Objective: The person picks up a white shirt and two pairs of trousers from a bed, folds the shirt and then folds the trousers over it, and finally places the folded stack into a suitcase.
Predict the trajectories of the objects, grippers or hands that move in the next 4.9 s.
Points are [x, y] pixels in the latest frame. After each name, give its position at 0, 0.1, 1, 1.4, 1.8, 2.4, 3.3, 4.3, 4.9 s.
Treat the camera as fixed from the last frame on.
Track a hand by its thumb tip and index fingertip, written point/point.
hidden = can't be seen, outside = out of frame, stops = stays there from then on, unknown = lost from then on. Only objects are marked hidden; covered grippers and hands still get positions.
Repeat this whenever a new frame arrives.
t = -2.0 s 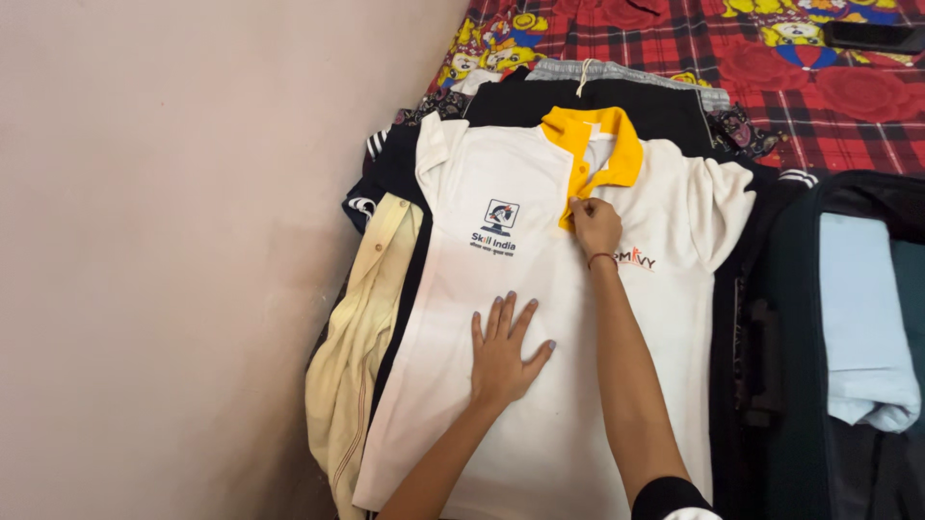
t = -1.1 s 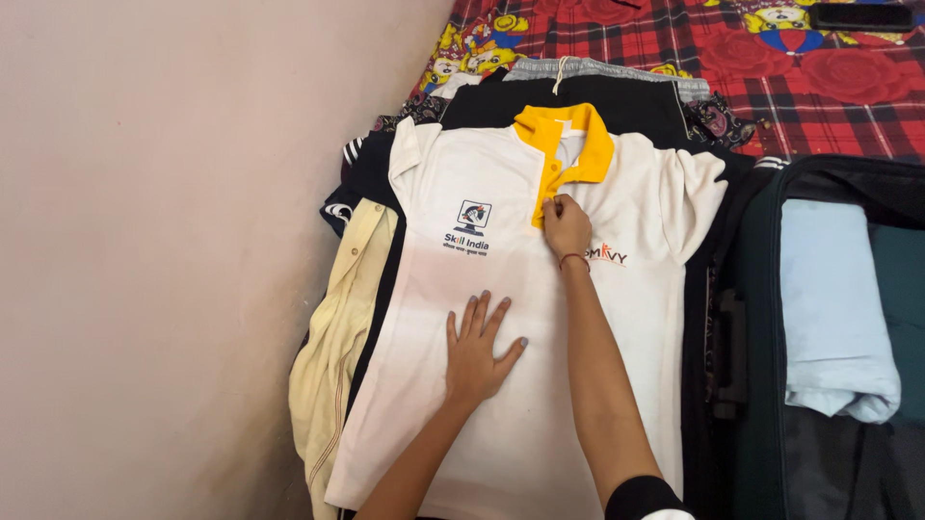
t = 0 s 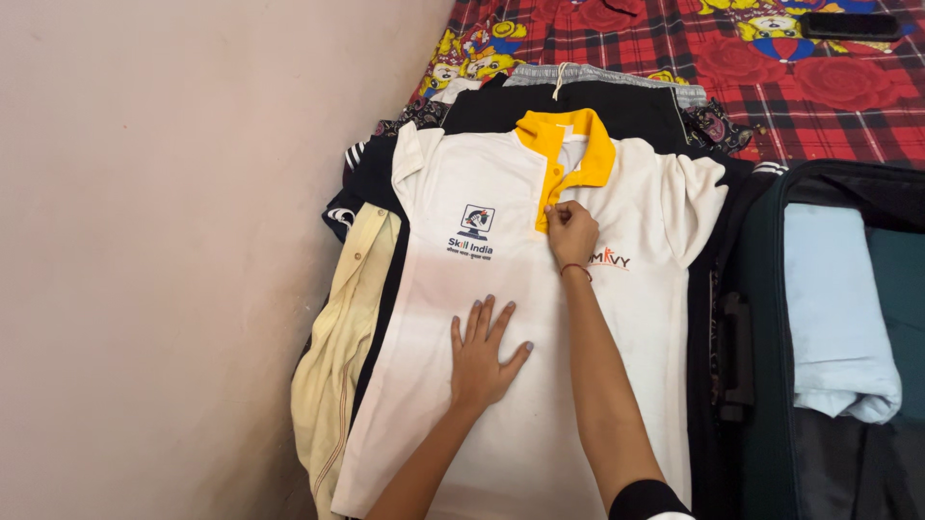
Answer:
left hand: [529, 346]/[509, 304] [529, 347]/[509, 304] [531, 348]/[511, 306] [531, 349]/[511, 307] [528, 347]/[509, 304] [528, 345]/[507, 303] [529, 349]/[509, 308] [515, 482]/[487, 436] [399, 451]/[375, 418]
right hand: [549, 207]/[557, 210] [549, 207]/[558, 207] [567, 201]/[569, 210] [569, 209]/[581, 204] [603, 237]/[598, 237] [729, 425]/[711, 434] [621, 376]/[624, 372] [606, 502]/[630, 455] outside

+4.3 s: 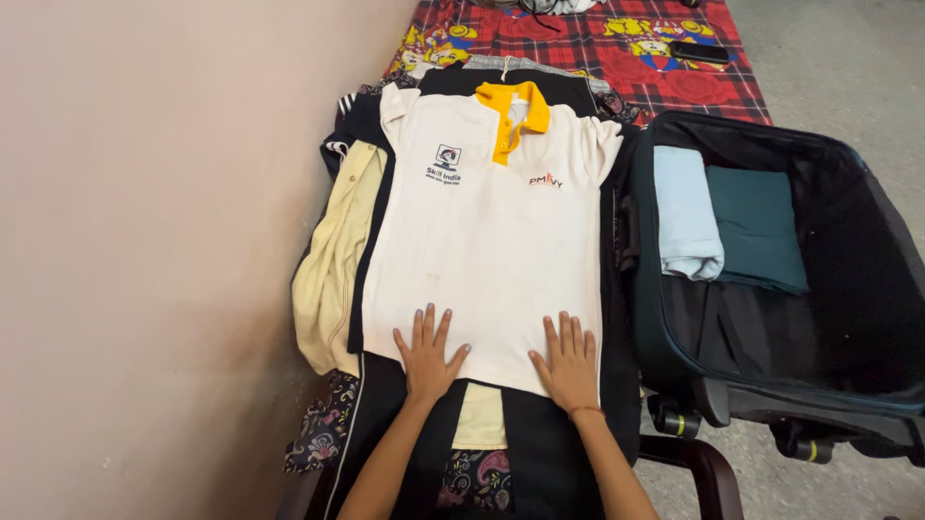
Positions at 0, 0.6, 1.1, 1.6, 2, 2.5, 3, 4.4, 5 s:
white polo shirt with yellow collar: [488, 231] [487, 235] [483, 227] [490, 268] [490, 252] stops
light blue trousers: [687, 211] [687, 211] [687, 211] [687, 211] [687, 211] [687, 211] [687, 211] [656, 203] [661, 209]
left hand: [468, 347]/[447, 311] [377, 328]/[358, 302] [328, 316]/[318, 314] [389, 363]/[375, 335] [555, 264]/[556, 239] [549, 273]/[550, 247] [544, 286]/[545, 259] [537, 291]/[543, 274] [536, 292]/[542, 274]
right hand: [533, 352]/[550, 317] [580, 391]/[606, 369] [625, 378]/[637, 349] [597, 432]/[599, 408] [553, 281]/[562, 258] [552, 283]/[558, 261] [547, 299]/[555, 275] [655, 231]/[685, 219] [663, 220]/[683, 232]

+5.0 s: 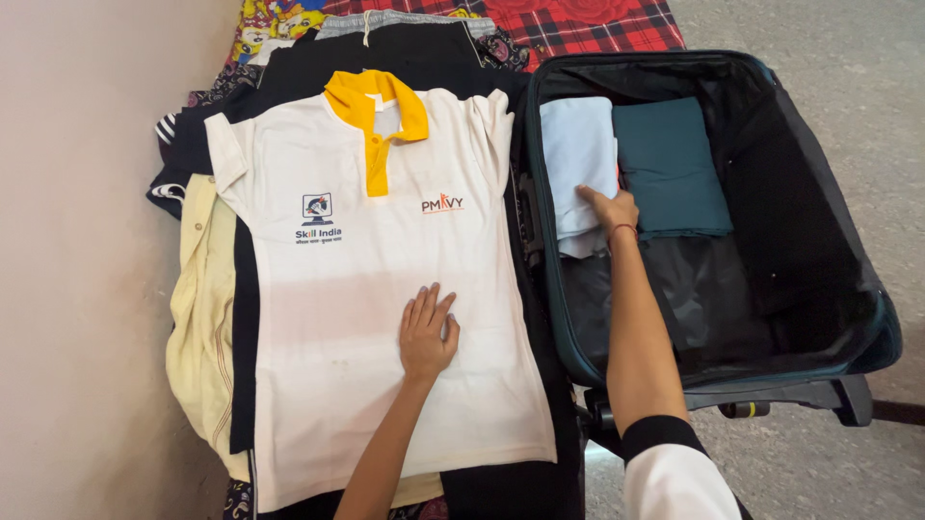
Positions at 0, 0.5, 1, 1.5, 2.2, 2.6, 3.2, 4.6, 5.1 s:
light blue trousers: [580, 170] [564, 148] [498, 143] [508, 163] [374, 220] [370, 246] [364, 266] [369, 273] [381, 200]
left hand: [448, 316]/[451, 294] [446, 318]/[448, 297] [447, 318]/[448, 298] [431, 378]/[433, 335] [417, 393]/[419, 349] [416, 388]/[415, 345] [411, 385]/[411, 347] [399, 368]/[384, 328] [403, 368]/[388, 327]
right hand: [580, 190]/[606, 195] [560, 172]/[587, 169] [525, 184]/[506, 153] [517, 192]/[495, 168] [409, 237]/[393, 221] [412, 281]/[393, 255] [410, 303]/[383, 280] [396, 316]/[400, 286] [392, 216]/[377, 200]

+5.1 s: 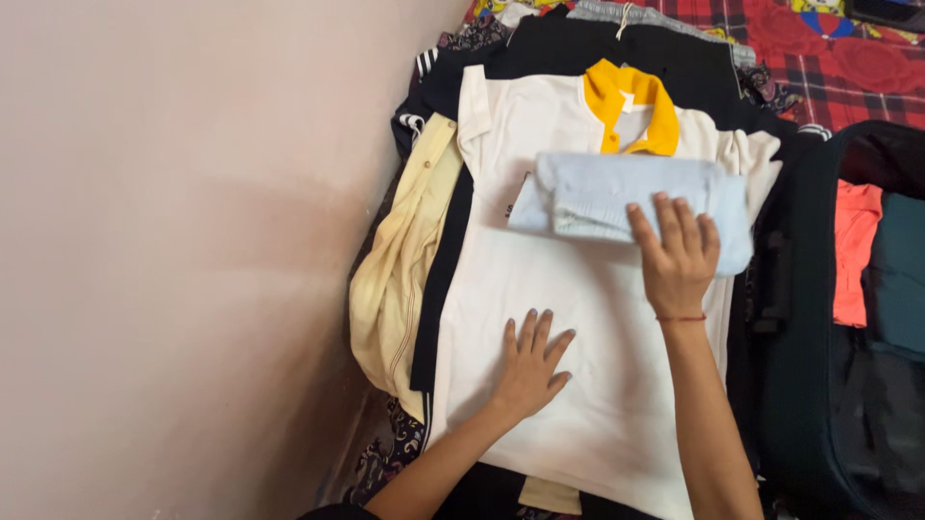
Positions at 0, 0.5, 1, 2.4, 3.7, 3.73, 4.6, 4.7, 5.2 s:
light blue trousers: [633, 205] [624, 191] [628, 184] [612, 148] stops
right hand: [643, 227]/[637, 205] [624, 263]/[626, 233] [621, 201]/[613, 170] [624, 122]/[663, 76] [597, 295]/[612, 272] [598, 295]/[612, 272] [597, 293]/[612, 270] [598, 293]/[612, 272] [606, 187]/[625, 146]

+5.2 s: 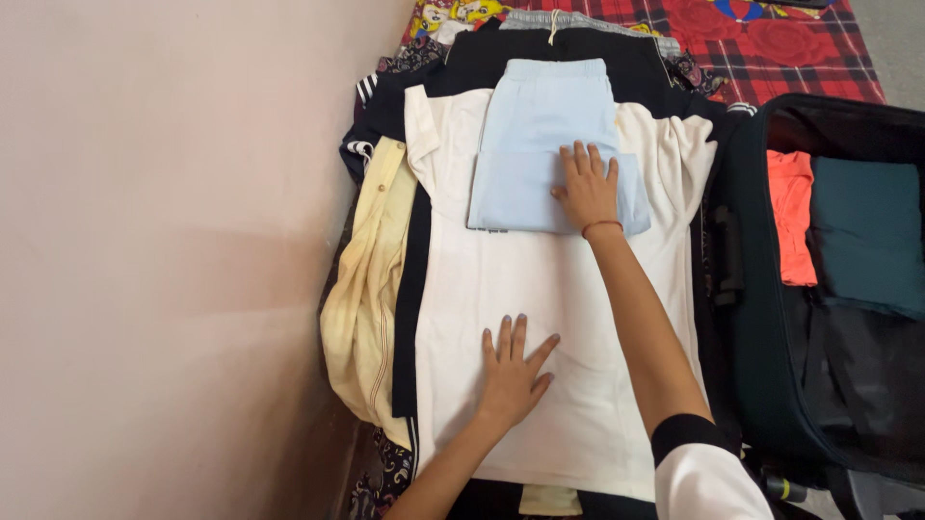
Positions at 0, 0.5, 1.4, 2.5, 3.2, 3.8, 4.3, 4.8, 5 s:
light blue trousers: [556, 150] [554, 158] [553, 197] [545, 194] [556, 237] [548, 254] stops
left hand: [550, 375]/[555, 333] [548, 375]/[553, 333] [547, 381]/[551, 338] [546, 376]/[550, 334] [533, 383]/[526, 349] [512, 431]/[495, 407] [510, 425]/[491, 411] [526, 445]/[521, 419] [519, 446]/[517, 419]
right hand: [556, 189]/[566, 148] [559, 206]/[564, 188] [531, 258]/[548, 224] [517, 271]/[528, 236] [542, 356]/[530, 341] [545, 458]/[536, 429] [547, 459]/[547, 451] [535, 459]/[552, 473] [541, 458]/[554, 467]

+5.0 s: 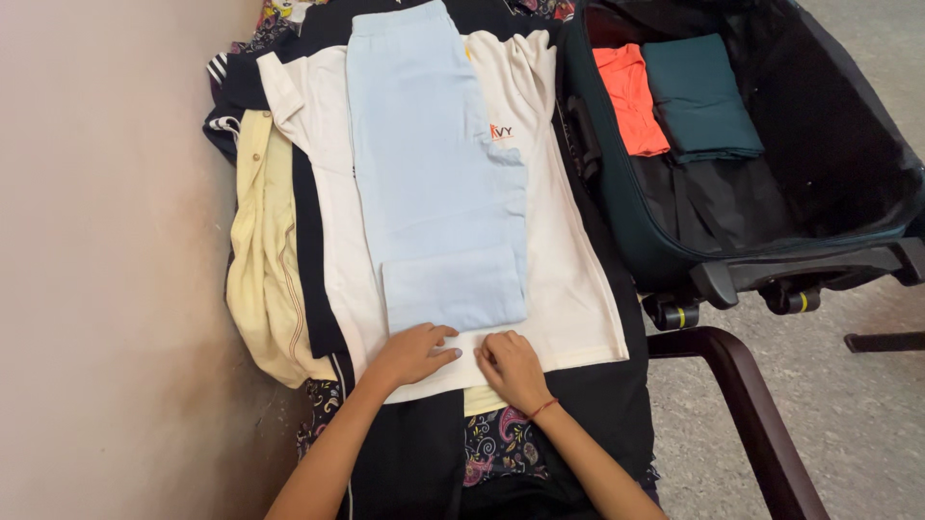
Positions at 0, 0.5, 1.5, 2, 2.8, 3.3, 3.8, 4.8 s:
light blue trousers: [435, 169] [435, 169] [435, 169] [435, 169] [433, 184] [429, 191] [420, 228] [428, 228]
left hand: [457, 353]/[454, 335] [457, 352]/[453, 335] [418, 304]/[402, 285] [421, 309]/[381, 268] [423, 323]/[383, 285] [405, 296]/[388, 285] [407, 304]/[383, 280] [418, 319]/[384, 282]
right hand: [476, 353]/[489, 358] [479, 352]/[484, 350] [479, 357]/[481, 352] [480, 355]/[483, 352] [452, 237]/[455, 223] [438, 325]/[458, 289] [476, 429]/[455, 389] [458, 340]/[457, 326]

